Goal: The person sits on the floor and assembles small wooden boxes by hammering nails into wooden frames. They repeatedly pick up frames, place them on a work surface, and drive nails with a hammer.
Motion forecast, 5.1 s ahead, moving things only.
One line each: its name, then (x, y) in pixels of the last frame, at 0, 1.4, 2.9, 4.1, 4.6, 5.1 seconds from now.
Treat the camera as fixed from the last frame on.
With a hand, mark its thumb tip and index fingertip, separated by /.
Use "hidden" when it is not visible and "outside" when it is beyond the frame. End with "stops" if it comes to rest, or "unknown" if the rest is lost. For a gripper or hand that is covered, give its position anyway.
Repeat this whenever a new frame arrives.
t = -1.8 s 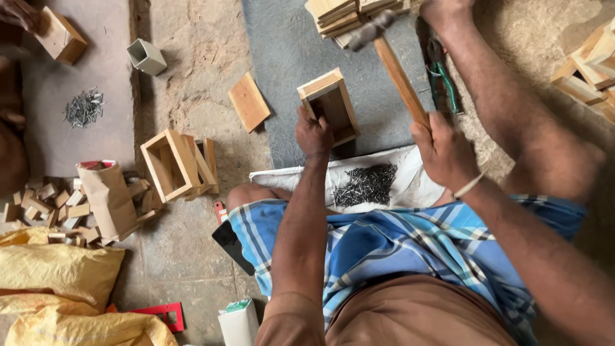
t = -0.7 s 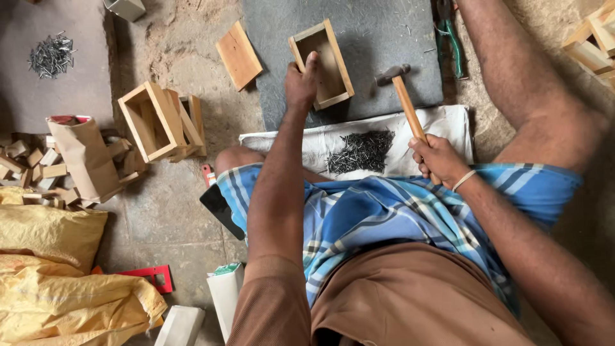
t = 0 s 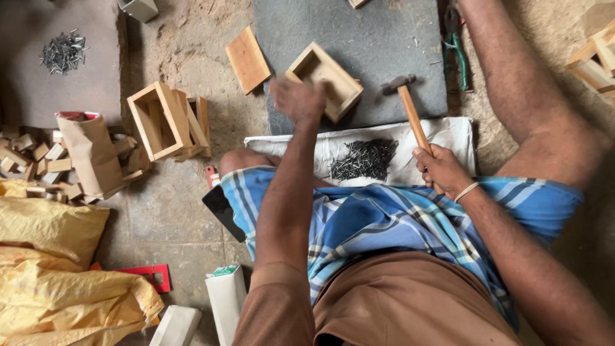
hammer with wooden handle: (414, 123) (433, 97) (411, 162) (418, 156) (402, 145) (515, 159)
wooden box with pale base: (325, 82) (333, 108) (320, 115) (320, 115) (320, 115) (310, 111)
left hand: (319, 89)/(276, 83) (319, 104)/(296, 82) (372, 189)/(375, 184) (353, 164)/(359, 160) (333, 125)/(327, 109) (334, 137)/(310, 91)
right hand: (414, 160)/(415, 168) (446, 152)/(453, 150) (415, 196)/(414, 200) (422, 184)/(414, 186) (412, 190)/(420, 183) (468, 203)/(464, 193)

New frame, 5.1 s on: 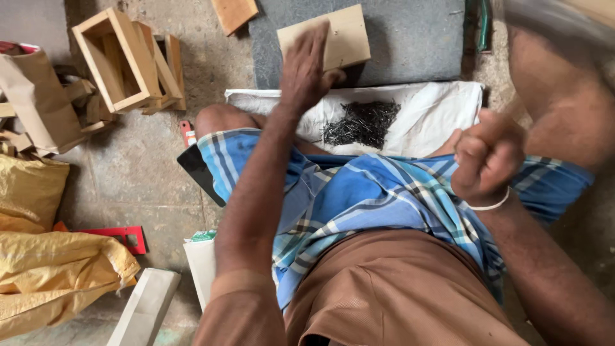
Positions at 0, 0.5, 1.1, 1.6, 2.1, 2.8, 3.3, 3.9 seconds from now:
hammer with wooden handle: (524, 91) (407, 85) (428, 85) (366, 36) (442, 83) (567, 79) (450, 70) (437, 92)
wooden box with pale base: (324, 41) (325, 42) (345, 35) (345, 35) (345, 35) (345, 29) (346, 29) (343, 21)
left hand: (344, 74)/(324, 19) (334, 81)/(312, 17) (366, 118)/(354, 87) (364, 126)/(367, 122) (352, 47)/(353, 28) (356, 72)/(336, 16) (350, 67)/(325, 6) (331, 36)/(307, 2)
right hand: (473, 134)/(469, 127) (411, 123)/(416, 107) (425, 118)/(424, 132) (381, 76)/(401, 75) (439, 123)/(439, 138) (498, 122)/(494, 112) (436, 115)/(441, 109) (435, 130)/(430, 142)

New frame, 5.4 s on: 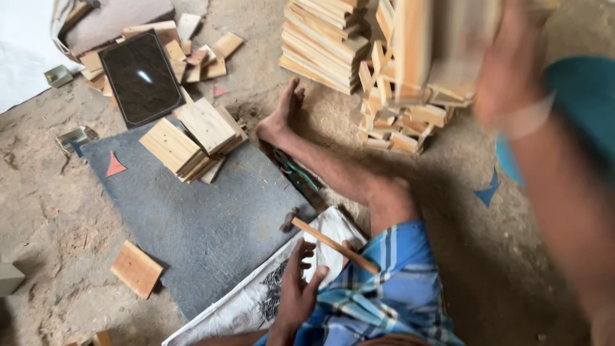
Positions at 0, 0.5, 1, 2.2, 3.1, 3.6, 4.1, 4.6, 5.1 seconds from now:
rectangular wooden frame: outside outside (102, 302) (222, 241) (222, 240) (207, 240) (233, 254) (223, 253) (219, 256)
honey-coloured wooden panel with two holes: (170, 145) (170, 145) hidden hidden hidden (155, 134) (213, 236) (212, 241) (212, 243)
left hand: (324, 268)/(303, 239) (254, 311)/(234, 291) (135, 315)/(126, 312) (201, 275)/(195, 276) (191, 268)/(196, 275) (172, 253)/(156, 254) (194, 261)/(189, 259) (216, 274)/(200, 264) (213, 277)/(196, 272)
right hand: (473, 22)/outside (282, 171)/(270, 142) (349, 219)/(341, 201) (264, 235)/(257, 222) (245, 215)/(254, 209) (167, 160)/(169, 132) (249, 233)/(225, 227) (251, 239)/(241, 230) (249, 238)/(241, 231)

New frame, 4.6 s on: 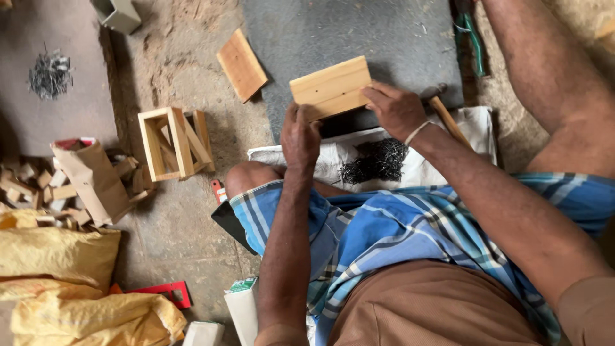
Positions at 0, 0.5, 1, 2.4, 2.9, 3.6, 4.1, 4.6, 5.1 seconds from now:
hammer with wooden handle: (450, 123) (450, 123) (450, 123) (440, 94) (519, 75) (432, 101) (435, 124) stops
rectangular wooden frame: (334, 108) (329, 108) (334, 109) (333, 108) (334, 102) (334, 102) (334, 102) (331, 86) (337, 88)
left hand: (318, 124)/(308, 106) (312, 124)/(299, 111) (322, 130)/(303, 113) (369, 75)/(363, 50) (387, 90)/(347, 40) (383, 89)/(342, 39) (297, 101)/(264, 79) (294, 69)/(262, 51) (304, 66)/(290, 51)
right hand: (367, 107)/(364, 92) (366, 105)/(362, 93) (378, 116)/(381, 83) (439, 138)/(447, 139) (469, 115)/(476, 100) (440, 140)/(450, 148) outside outside outside

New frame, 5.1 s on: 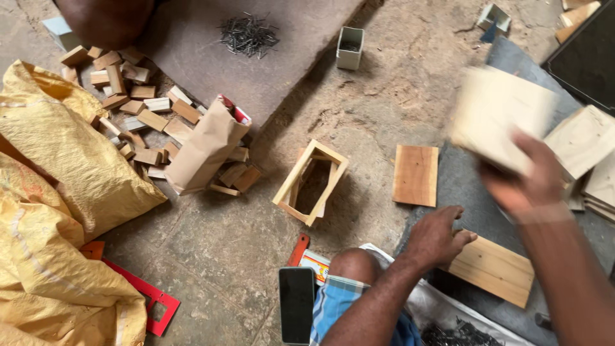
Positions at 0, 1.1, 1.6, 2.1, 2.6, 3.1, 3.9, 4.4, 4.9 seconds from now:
hammer with wooden handle: outside outside outside outside (535, 336) outside outside outside outside
rectangular wooden frame: (484, 275) (472, 284) (459, 255) (446, 261) (447, 271) (453, 281) stops
honey-coloured wooden panel with two holes: (488, 268) (482, 278) (466, 247) (452, 256) (451, 265) (456, 272) stops
bunch of pale wooden panels: (502, 117) hidden (161, 151) stops
left hand: (474, 236)/(460, 207) (445, 251)/(453, 236) (445, 284)/(459, 254) (445, 288)/(483, 237) (445, 294)/(478, 246) outside (472, 279)/(477, 265) (480, 272)/(492, 256) (461, 258)/(489, 234)
right hand: (513, 133)/(501, 120) (446, 315)/(445, 303) outside/(537, 345) outside (503, 337)/(510, 311) outside outside outside outside

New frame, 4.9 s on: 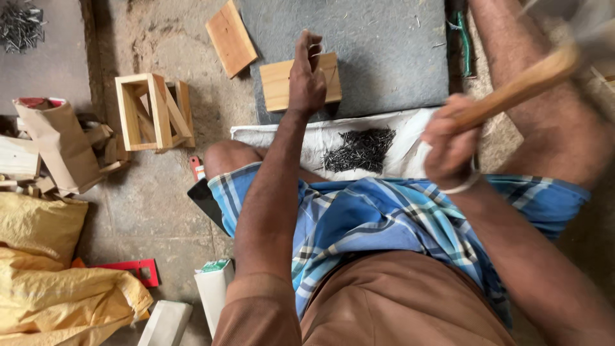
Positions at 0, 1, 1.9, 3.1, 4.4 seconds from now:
hammer with wooden handle: (514, 91) (413, 115) (434, 53) (415, 118) (436, 91)
rectangular wooden frame: (301, 91) (300, 38) (325, 65) (321, 83) (321, 83)
honey-coloured wooden panel with two holes: (300, 82) (286, 26) (325, 58) (320, 75) (320, 75)
left hand: (316, 67)/(308, 26) (309, 41)/outside (316, 73)/(292, 46) (357, 136)/(352, 123) (335, 91)/(331, 67)
right hand: (434, 119)/(433, 123) (412, 145)/(414, 157) (434, 106)/(436, 117) (410, 145)/(415, 155) (439, 140)/(439, 130)

